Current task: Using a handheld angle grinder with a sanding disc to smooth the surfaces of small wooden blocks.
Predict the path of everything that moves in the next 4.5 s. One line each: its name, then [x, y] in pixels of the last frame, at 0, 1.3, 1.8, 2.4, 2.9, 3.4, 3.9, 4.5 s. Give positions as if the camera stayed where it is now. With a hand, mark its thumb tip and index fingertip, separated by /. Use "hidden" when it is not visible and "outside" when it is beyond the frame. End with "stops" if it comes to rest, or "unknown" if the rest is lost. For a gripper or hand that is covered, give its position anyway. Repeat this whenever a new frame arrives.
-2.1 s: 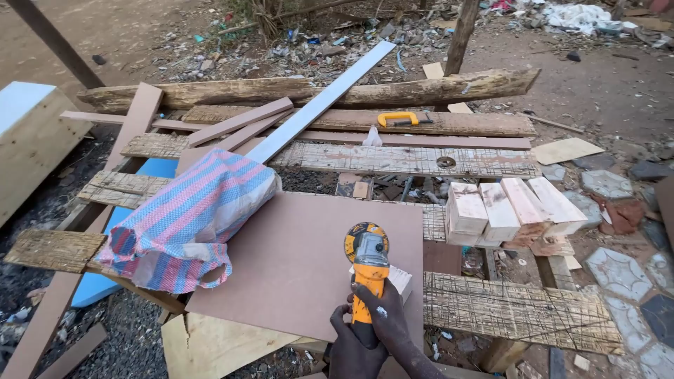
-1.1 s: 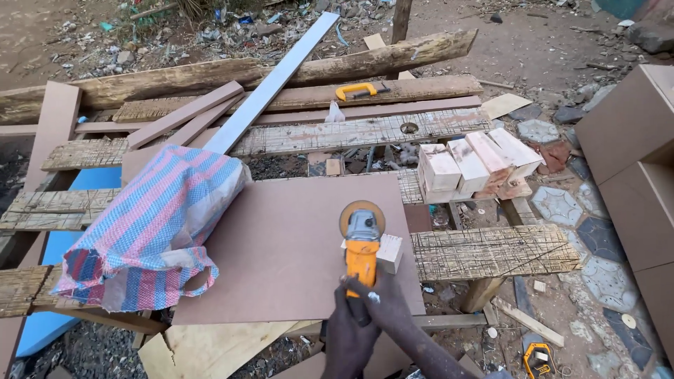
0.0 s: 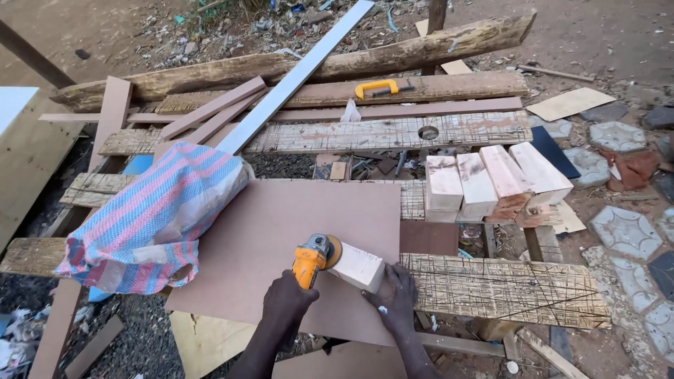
orange angle grinder: [310, 260] [337, 258] [324, 261] [320, 270] [312, 268] [308, 259] [322, 263] [319, 272]
left hand: [314, 295]/[296, 285] [339, 296]/[322, 280] [330, 297]/[310, 283] [326, 309]/[307, 294] [321, 306]/[301, 293] [319, 295]/[300, 284] [334, 301]/[311, 287] [328, 310]/[305, 297]

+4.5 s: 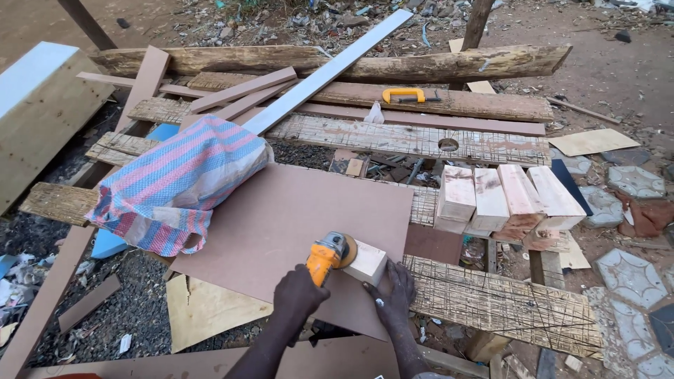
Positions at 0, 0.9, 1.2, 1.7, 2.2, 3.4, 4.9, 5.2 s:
orange angle grinder: [324, 257] [336, 260] [315, 257] [306, 254] [310, 254] [329, 247] [306, 274] [332, 274]
pale tapered wooden block: [363, 262] [368, 264] [360, 259] [359, 258] [359, 259] [363, 262] [356, 280] [365, 279]
left hand: [328, 294]/[307, 278] [340, 297]/[320, 283] [320, 291]/[299, 283] [311, 289]/[292, 278] [315, 292]/[295, 280] [332, 283]/[314, 266] [310, 314]/[288, 301] [340, 313]/[316, 299]
right hand: [365, 282]/[390, 259] [366, 283]/[390, 259] [366, 281]/[390, 258] [366, 282]/[390, 257] [366, 281]/[391, 258] [366, 282]/[390, 257] [366, 304]/[387, 267] [368, 300]/[385, 267]

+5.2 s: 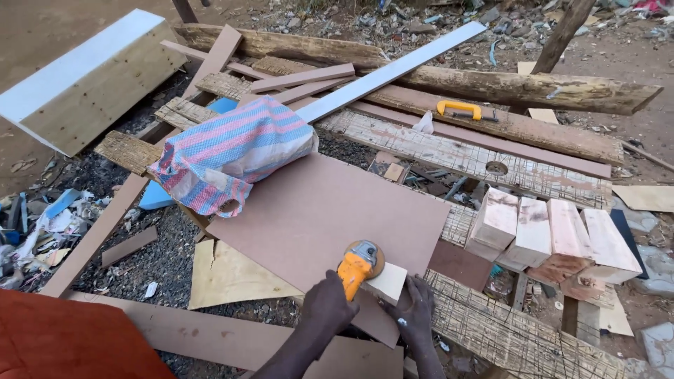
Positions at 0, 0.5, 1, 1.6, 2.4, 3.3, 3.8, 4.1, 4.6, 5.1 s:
orange angle grinder: [356, 266] [372, 278] [360, 269] [341, 265] [345, 283] [377, 275] [364, 294] [351, 270] [346, 273] [317, 263]
left hand: [357, 306]/[336, 287] [370, 318]/[351, 296] [361, 308]/[342, 288] [348, 304]/[326, 287] [345, 319]/[326, 303] [376, 316]/[357, 293] [360, 335]/[341, 312] [354, 311]/[332, 288] [350, 315]/[329, 293] [326, 300]/[302, 285]

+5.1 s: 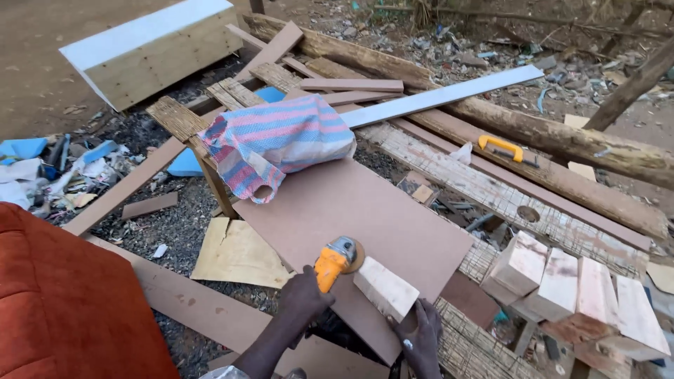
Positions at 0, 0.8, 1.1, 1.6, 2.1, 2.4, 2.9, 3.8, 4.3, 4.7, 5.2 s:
orange angle grinder: [332, 261] [350, 278] [377, 289] [370, 284] [378, 283] [358, 288] [347, 283] [352, 299] [344, 293] [323, 289] [354, 277]
pale tapered wooden block: [385, 288] [388, 299] [392, 301] [393, 301] [392, 301] [390, 300] stops
left hand: [334, 299]/[313, 279] [349, 315]/[330, 296] [371, 330]/[354, 304] [365, 326]/[349, 298] [373, 325]/[357, 295] [353, 330]/[337, 304] [346, 324]/[326, 302] [352, 344]/[333, 319] [345, 337]/[325, 313] [327, 323]/[301, 311] [352, 314]/[333, 296]

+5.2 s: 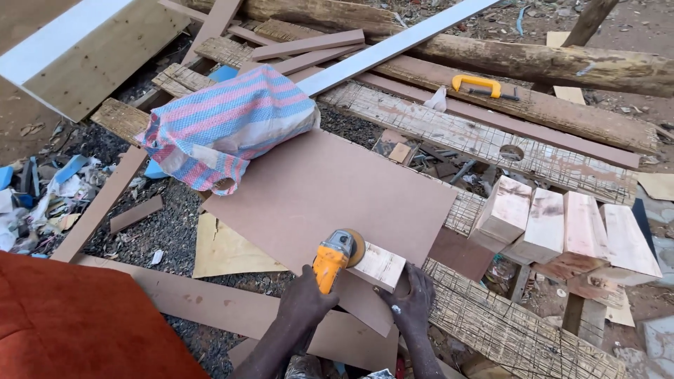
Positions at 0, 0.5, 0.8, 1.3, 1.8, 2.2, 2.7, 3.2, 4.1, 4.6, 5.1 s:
orange angle grinder: [332, 258] [366, 262] [353, 278] [349, 275] [353, 265] [347, 274] [351, 254] [342, 266] [334, 246] [361, 256] [373, 263]
left hand: [335, 297]/[314, 282] [364, 308]/[345, 282] [352, 321]/[332, 299] [349, 320]/[330, 296] [352, 310]/[335, 287] [344, 320]/[326, 298] [355, 298]/[331, 273] [345, 311]/[323, 289] [343, 284]/[318, 265] [363, 299]/[342, 273] [370, 309]/[352, 282]

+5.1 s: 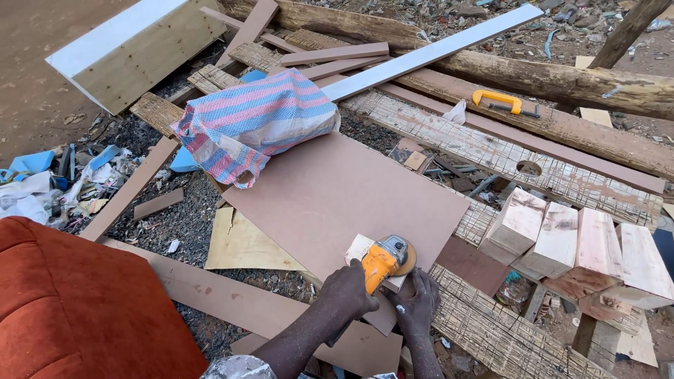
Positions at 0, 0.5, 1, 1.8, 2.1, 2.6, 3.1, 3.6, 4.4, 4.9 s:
orange angle grinder: [380, 261] [331, 256] [345, 264] [343, 252] [371, 265] [345, 266] [311, 258] [337, 252] [381, 273] [334, 251]
left hand: [374, 306]/[358, 278] [334, 301]/[314, 279] [346, 309]/[326, 283] [346, 293]/[324, 272] [372, 311]/[350, 281] [347, 313]/[325, 283] [314, 295]/[298, 285] [337, 287]/[317, 272] [371, 316]/[357, 289] [333, 294]/[314, 270]
right hand: [390, 289]/[413, 266] [382, 286]/[416, 263] [384, 287]/[416, 265] [385, 288]/[417, 264] [392, 289]/[415, 265] [384, 289]/[415, 265] [384, 280]/[395, 272] [383, 303]/[418, 267] [388, 295]/[414, 269] [387, 295]/[414, 268]

